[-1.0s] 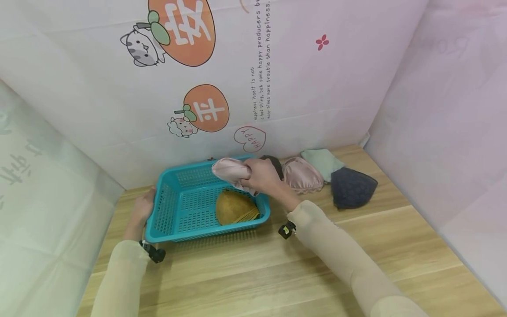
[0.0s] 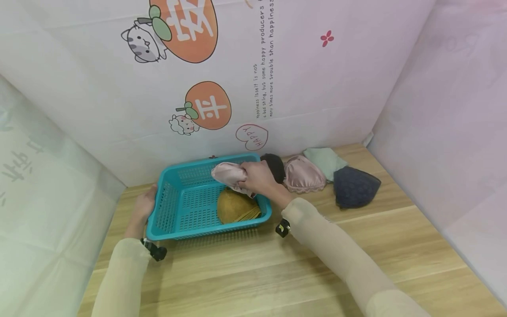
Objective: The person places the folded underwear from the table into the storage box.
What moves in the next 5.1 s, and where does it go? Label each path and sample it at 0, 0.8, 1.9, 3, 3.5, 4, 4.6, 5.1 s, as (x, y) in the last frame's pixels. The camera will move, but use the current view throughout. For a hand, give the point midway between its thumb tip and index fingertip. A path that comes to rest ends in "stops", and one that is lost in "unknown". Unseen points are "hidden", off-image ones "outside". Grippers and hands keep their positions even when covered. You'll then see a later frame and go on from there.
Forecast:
folded pale pink satin bra: (231, 176) (236, 185) stops
right hand: (244, 177) (245, 174) (257, 173) (274, 171) (280, 172) (286, 173) (294, 175) (298, 171)

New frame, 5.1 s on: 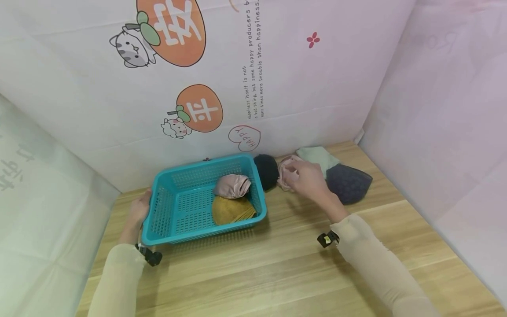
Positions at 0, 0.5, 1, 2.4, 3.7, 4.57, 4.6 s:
right hand: (290, 170) (298, 172) (303, 172) (322, 172) (343, 174) (351, 174) (351, 174)

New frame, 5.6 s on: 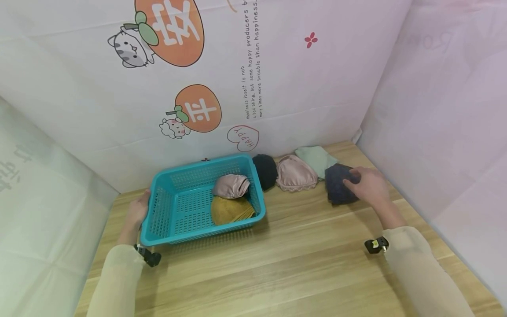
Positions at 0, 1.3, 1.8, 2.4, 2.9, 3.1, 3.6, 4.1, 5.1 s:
folded navy lace bra: (341, 184) (338, 181) (338, 180) (337, 181) (336, 178) (335, 177) (334, 171) (329, 168) (311, 164)
right hand: (353, 176) (347, 180) (346, 183) (351, 186) (350, 185) (351, 185) (349, 179) (343, 175) (330, 171)

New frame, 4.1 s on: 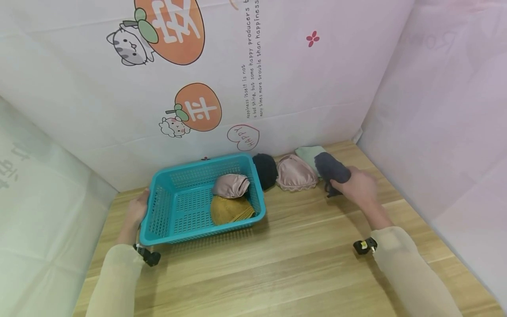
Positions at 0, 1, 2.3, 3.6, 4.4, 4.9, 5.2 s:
folded navy lace bra: (332, 170) (318, 165) (301, 164) (280, 163) (270, 165) (261, 166) (257, 167)
right hand: (344, 175) (331, 171) (315, 170) (291, 170) (282, 171) (274, 173) (270, 177)

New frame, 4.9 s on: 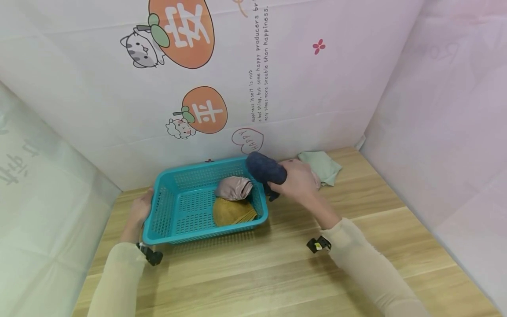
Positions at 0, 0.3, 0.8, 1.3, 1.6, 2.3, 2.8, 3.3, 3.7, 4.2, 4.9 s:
folded navy lace bra: (265, 169) (261, 170) (249, 172) (239, 177) (233, 180) (221, 187) (213, 191) (208, 193) (203, 197) (199, 201) (198, 209)
right hand: (277, 176) (274, 180) (262, 179) (253, 183) (248, 185) (235, 190) (227, 192) (223, 196) (219, 200) (214, 202) (211, 209)

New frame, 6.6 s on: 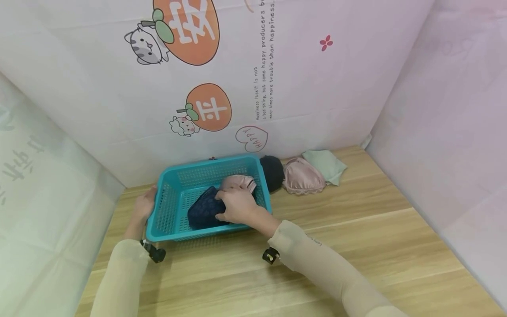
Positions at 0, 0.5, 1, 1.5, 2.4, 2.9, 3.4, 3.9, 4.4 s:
right hand: (220, 207) (222, 205) (227, 203) (232, 200) (245, 188) (250, 186) (257, 181) (264, 177) (270, 175)

